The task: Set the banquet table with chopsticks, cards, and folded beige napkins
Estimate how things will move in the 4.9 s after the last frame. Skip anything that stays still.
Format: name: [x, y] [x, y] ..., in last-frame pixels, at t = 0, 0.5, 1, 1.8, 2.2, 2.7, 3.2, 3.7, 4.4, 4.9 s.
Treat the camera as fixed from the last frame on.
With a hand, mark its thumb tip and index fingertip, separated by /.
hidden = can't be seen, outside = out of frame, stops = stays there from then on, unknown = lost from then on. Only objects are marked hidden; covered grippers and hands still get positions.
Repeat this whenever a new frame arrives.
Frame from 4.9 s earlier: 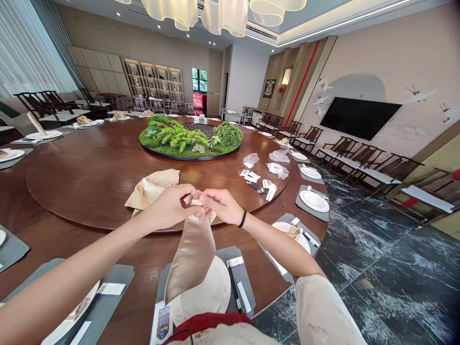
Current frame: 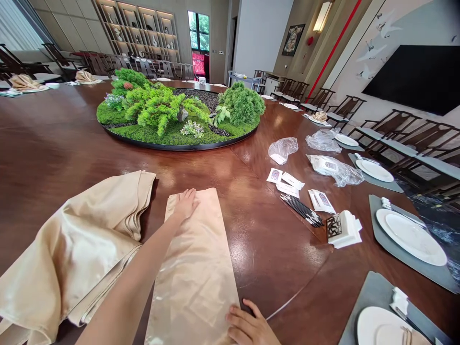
left hand: [199, 201]/[197, 192] [195, 192]/[194, 195] [224, 220]/[222, 206] [237, 298]/[231, 271] outside/[173, 338] outside outside outside [156, 339]/[168, 332] [146, 327]/[152, 330]
right hand: [233, 339]/[231, 334] [236, 343]/[229, 333] [234, 344]/[228, 335] [237, 335]/[228, 337] [230, 327]/[220, 321] [235, 344]/[227, 321] [238, 331]/[225, 326] [238, 317]/[234, 311] [238, 299]/[224, 297] [230, 286]/[223, 293]

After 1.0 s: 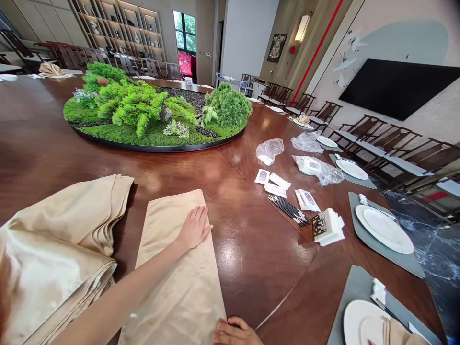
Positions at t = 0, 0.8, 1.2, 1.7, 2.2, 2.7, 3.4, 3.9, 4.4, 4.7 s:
left hand: [211, 223]/[210, 209] [225, 307]/[219, 278] outside outside outside outside outside outside outside/[162, 324] outside/[136, 335]
right hand: outside outside [218, 340]/[206, 334] outside/[214, 333] [227, 343]/[212, 338] [227, 327]/[222, 321] [227, 307]/[211, 307] [217, 294]/[210, 303] [203, 323]/[196, 312] [216, 301]/[211, 299]

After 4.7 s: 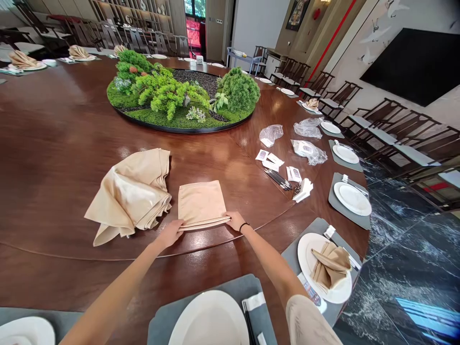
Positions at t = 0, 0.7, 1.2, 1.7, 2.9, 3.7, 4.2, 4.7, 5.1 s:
beige satin napkin: [202, 205] [201, 208] [200, 210] [201, 210] [200, 208] [196, 216] [197, 214] [196, 227] [195, 233]
left hand: [182, 231]/[186, 228] [196, 229]/[194, 223] [201, 232]/[207, 224] [201, 232]/[209, 224] [197, 231]/[204, 222] [174, 225]/[176, 222] [189, 223]/[192, 219] [175, 230]/[191, 222] [183, 237]/[191, 222]
right hand: [226, 221]/[223, 220] [227, 219]/[220, 214] [229, 221]/[225, 211] [231, 219]/[226, 209] [216, 231]/[211, 220] [222, 212]/[218, 209] [213, 220]/[211, 210] [220, 208]/[215, 206] [215, 218]/[211, 214]

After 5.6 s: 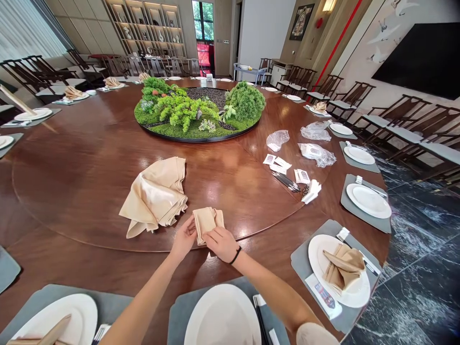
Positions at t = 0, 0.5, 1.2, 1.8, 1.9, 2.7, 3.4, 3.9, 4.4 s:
beige satin napkin: [208, 223] [202, 235] [207, 254] [203, 248] [200, 241] [210, 235] [206, 234] [209, 233] [209, 233]
left hand: [201, 227]/[197, 212] [198, 237]/[193, 223] [194, 268]/[203, 271] [193, 255]/[193, 246] [194, 246]/[187, 229] [205, 241]/[210, 233] [199, 228]/[198, 227] [205, 231]/[204, 230] [201, 234]/[203, 232]
right hand: [207, 241]/[201, 238] [203, 250]/[198, 247] [216, 243]/[213, 240] [222, 239]/[225, 226] [222, 235]/[224, 224] [216, 238]/[213, 240] [207, 229]/[211, 231] [210, 227]/[210, 229] unknown

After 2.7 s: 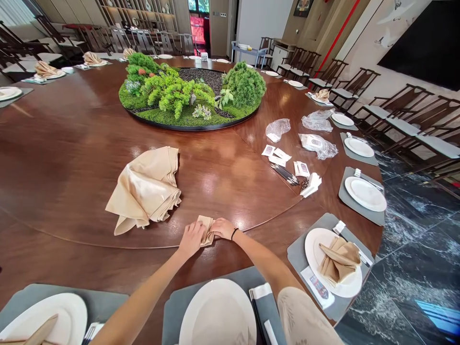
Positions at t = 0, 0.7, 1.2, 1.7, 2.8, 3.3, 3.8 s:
beige satin napkin: [206, 230] [201, 229] [204, 228] [205, 227] [204, 230] [204, 230] [202, 285]
left hand: [201, 236]/[206, 228] [193, 223]/[193, 222] [200, 227]/[199, 225] [196, 229]/[198, 227] [202, 237]/[202, 237] [203, 232]/[197, 228] [212, 287]/[219, 279]
right hand: [211, 233]/[209, 235] [202, 223]/[206, 226] [206, 222]/[206, 224] unknown

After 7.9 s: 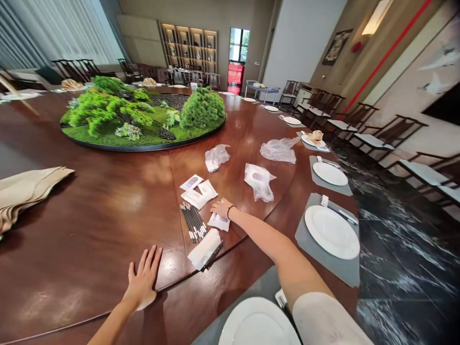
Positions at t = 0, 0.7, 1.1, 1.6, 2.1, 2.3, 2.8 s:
white card packet with purple print: [218, 222] [251, 324] outside outside outside outside outside
white card packet with purple print: [221, 219] [256, 313] outside outside outside outside outside
left hand: [150, 288]/[161, 251] [222, 338]/[225, 312] outside outside outside outside [379, 322]/[368, 331]
right hand: [220, 214]/[212, 213] [258, 341]/[255, 286] outside outside outside outside outside/[387, 342]

